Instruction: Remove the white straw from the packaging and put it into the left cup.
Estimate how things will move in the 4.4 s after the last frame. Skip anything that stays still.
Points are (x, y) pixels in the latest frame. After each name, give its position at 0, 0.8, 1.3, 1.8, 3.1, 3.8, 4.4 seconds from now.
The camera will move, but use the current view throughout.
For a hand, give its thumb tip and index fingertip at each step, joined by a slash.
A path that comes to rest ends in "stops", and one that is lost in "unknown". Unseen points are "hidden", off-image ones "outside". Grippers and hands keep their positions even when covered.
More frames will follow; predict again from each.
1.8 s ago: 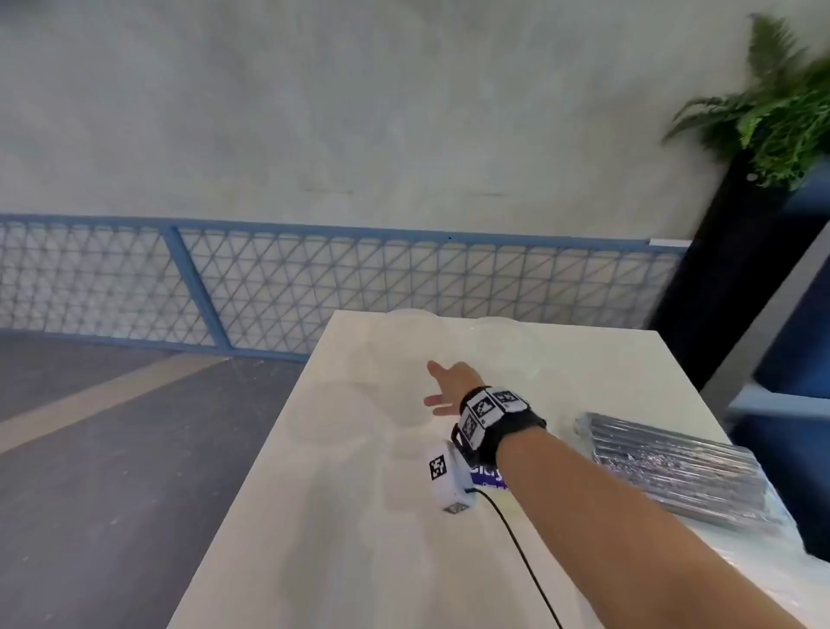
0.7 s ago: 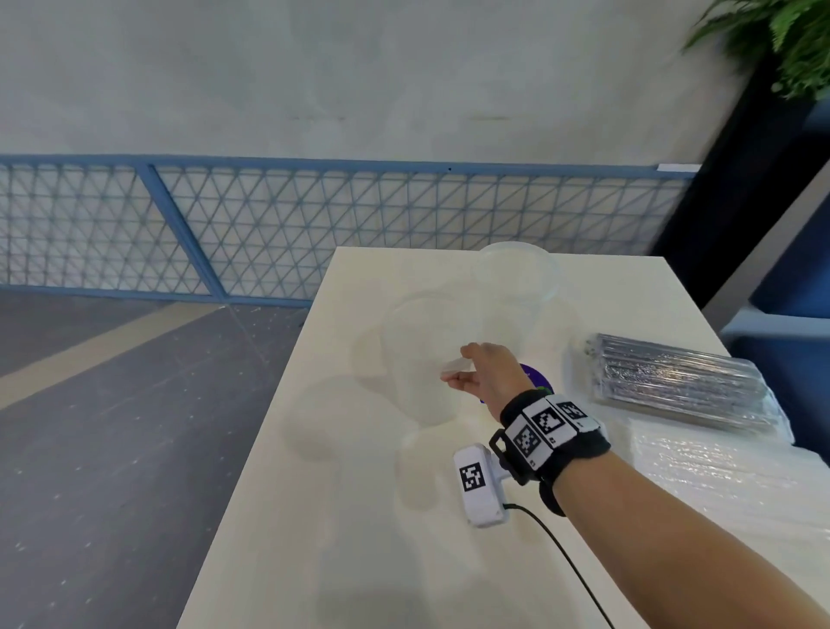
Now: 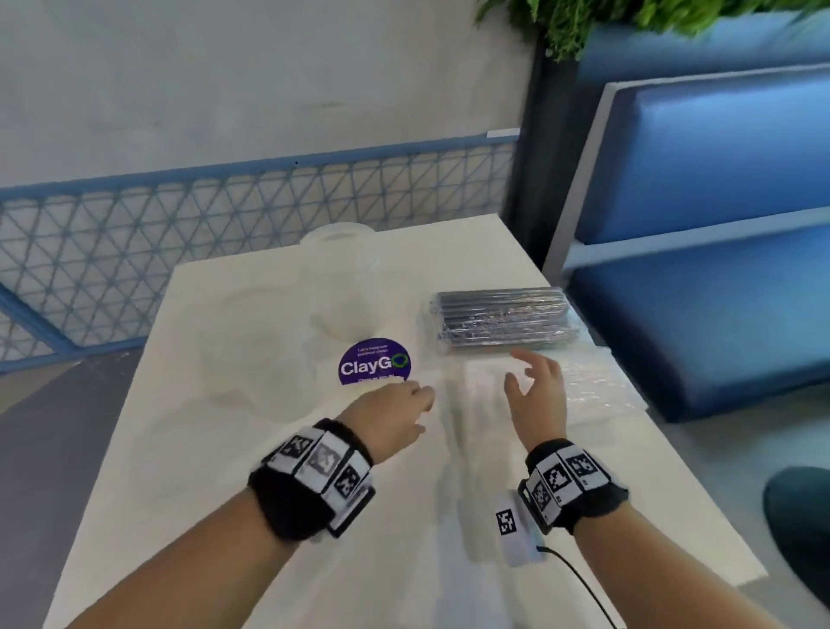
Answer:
plastic pack of white straws: (560, 389) (537, 392) (501, 350) (346, 425) (233, 469) (229, 489) (226, 488)
left hand: (425, 424)/(426, 404) (539, 416)/(547, 357) (497, 392)/(484, 356) (360, 416)/(338, 384) (246, 440)/(219, 419) (227, 474)/(221, 443) (230, 464)/(216, 436)
right hand: (508, 376)/(511, 353) (599, 380)/(618, 370) (533, 331)/(571, 287) (347, 376)/(399, 288) (260, 379)/(240, 352) (243, 377)/(240, 382) (205, 381)/(212, 388)

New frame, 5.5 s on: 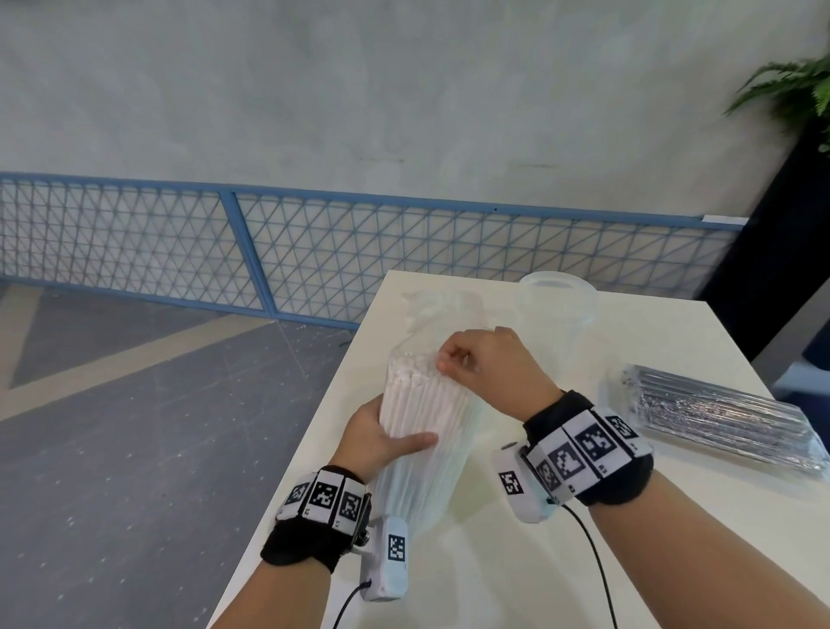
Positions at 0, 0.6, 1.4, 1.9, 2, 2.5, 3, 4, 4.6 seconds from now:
plastic pack of white straws: (421, 438) (418, 443) (421, 439) (431, 435) (431, 435) (432, 436) (432, 426) stops
bunch of white wrapped straws: hidden hidden hidden (445, 383) (448, 374) (451, 360) (465, 334) (493, 299) (487, 276)
left hand: (435, 438)/(418, 402) (442, 445)/(425, 391) (451, 434)/(433, 412) (449, 434)/(438, 410) (448, 434)/(435, 409) (456, 428)/(441, 397) (455, 404)/(445, 388) (453, 404)/(448, 393) (439, 399)/(438, 391)
right hand: (436, 357)/(442, 361) (426, 409)/(413, 366) (438, 388)/(437, 377) (432, 370)/(424, 352) (438, 353)/(437, 338) (438, 353)/(461, 334) (457, 304)/(448, 310) (455, 311)/(462, 301) (433, 325)/(444, 310)

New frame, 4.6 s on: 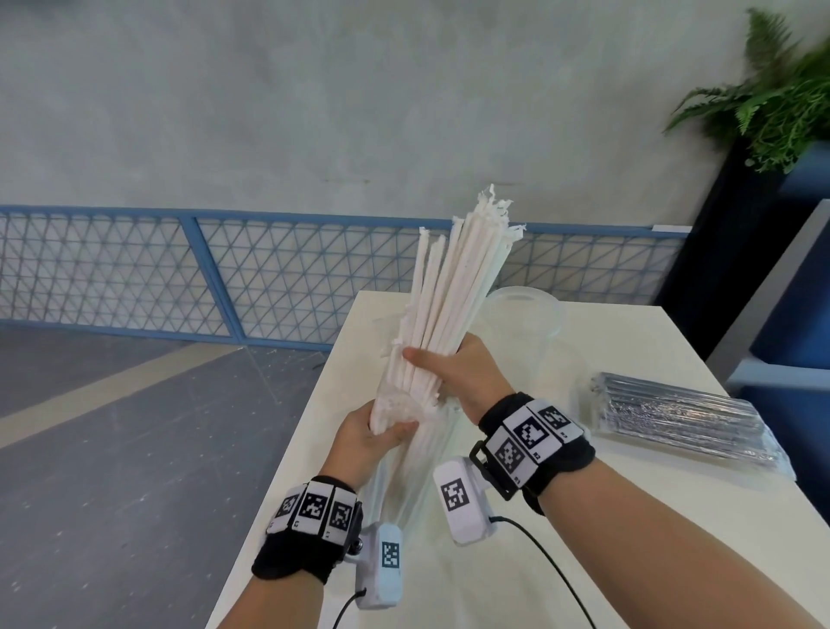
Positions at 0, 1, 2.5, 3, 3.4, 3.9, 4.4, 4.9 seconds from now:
plastic pack of white straws: (407, 450) (410, 451) (396, 425) (390, 442) (385, 445) (394, 442) (397, 445) (404, 446)
bunch of white wrapped straws: (454, 298) (460, 282) (469, 337) stops
left hand: (415, 422)/(413, 415) (415, 417)/(413, 403) (378, 388)/(377, 372) (407, 435)/(384, 375) (401, 419)/(377, 388) (412, 447)/(385, 384) (416, 442)/(387, 383) (428, 448)/(394, 381)
right hand: (404, 349)/(415, 332) (407, 337)/(411, 324) (460, 320)/(485, 301) (405, 391)/(402, 366) (403, 389)/(420, 401) (406, 404)/(418, 378) (405, 408)/(415, 374) (406, 411)/(413, 390)

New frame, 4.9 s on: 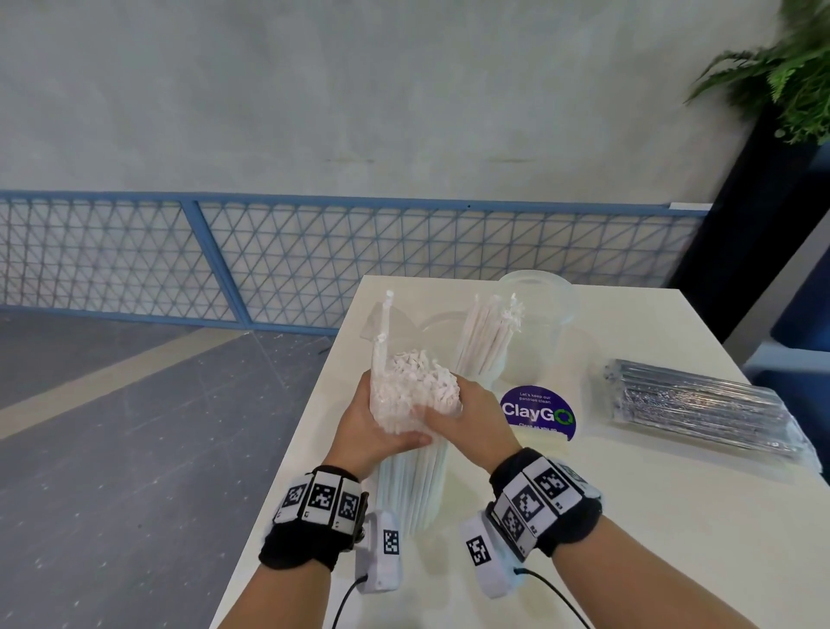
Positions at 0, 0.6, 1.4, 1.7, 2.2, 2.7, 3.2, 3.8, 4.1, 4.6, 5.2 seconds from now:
plastic pack of white straws: (411, 441) (406, 439) (408, 431) (407, 431) (402, 430) (391, 424) (400, 428) (408, 432) (406, 434) (412, 425) (416, 436)
bunch of white wrapped straws: hidden (447, 376) (481, 324) (492, 322) (511, 307) (538, 266) (484, 327) (482, 324) (469, 314) (478, 329) (478, 329)
left hand: (436, 443)/(400, 373) (434, 428)/(394, 369) (432, 422)/(398, 372) (433, 423)/(399, 371) (417, 419)/(388, 374) (401, 409)/(369, 370) (415, 416)/(384, 373) (422, 420)/(392, 375) (418, 425)/(390, 382) (423, 417)/(395, 372) (433, 438)/(406, 386)
right hand: (412, 405)/(419, 382) (428, 336)/(443, 314) (449, 326)/(463, 308) (447, 334)/(454, 331) (480, 290)/(486, 291) (490, 278)/(505, 275) (463, 324)/(483, 308) (451, 332)/(505, 281) (447, 320)/(492, 275) (461, 287)/(491, 244) (449, 403)/(440, 358)

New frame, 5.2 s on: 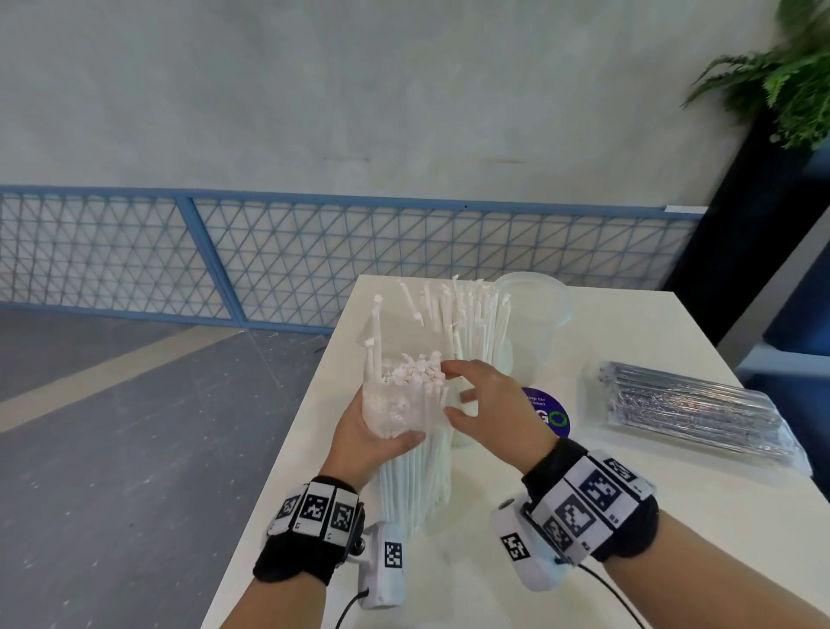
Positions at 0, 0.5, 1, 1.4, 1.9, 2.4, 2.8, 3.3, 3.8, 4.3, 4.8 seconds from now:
bunch of white wrapped straws: hidden hidden hidden (449, 389) (462, 362) (482, 339) (527, 299) (517, 327) (553, 261) (524, 262) (488, 326)
left hand: (426, 441)/(400, 388) (424, 447)/(397, 385) (437, 436)/(404, 379) (434, 430)/(399, 376) (427, 433)/(398, 384) (430, 428)/(401, 385) (419, 429)/(395, 389) (409, 421)/(385, 385) (399, 414)/(376, 380) (405, 409)/(380, 371) (409, 417)/(383, 383)
right hand: (443, 406)/(434, 361) (413, 419)/(419, 377) (409, 396)/(415, 382) (423, 362)/(444, 369) (430, 343)/(447, 349) (445, 351)/(454, 342) (518, 271)/(522, 276) (495, 311)/(497, 312) (509, 271)/(507, 284) (483, 289)/(493, 281) (486, 297)/(481, 289)

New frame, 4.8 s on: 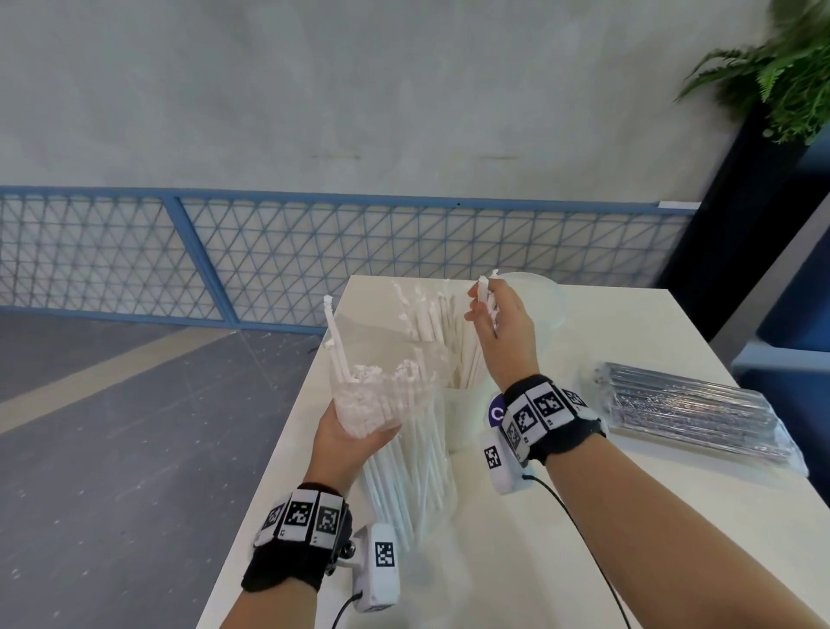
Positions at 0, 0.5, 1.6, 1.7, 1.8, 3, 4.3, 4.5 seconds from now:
plastic pack of white straws: (396, 441) (405, 447) (396, 444) (396, 443) (396, 445) (403, 466) (414, 462) (413, 460)
bunch of white wrapped straws: (481, 331) (459, 327) (469, 321) (464, 325) (461, 334) (470, 347) hidden hidden
left hand: (401, 426)/(374, 391) (412, 431)/(387, 394) (405, 428)/(378, 389) (404, 431)/(380, 391) (405, 432)/(381, 393) (416, 464)/(398, 407) (425, 448)/(413, 418) (424, 448)/(411, 416)
right hand: (478, 301)/(473, 293) (433, 323)/(453, 272) (447, 324)/(462, 307) (436, 326)/(464, 305) (435, 329)/(471, 292) (385, 445)/(397, 397) (457, 359)/(461, 349) (446, 365)/(460, 350)

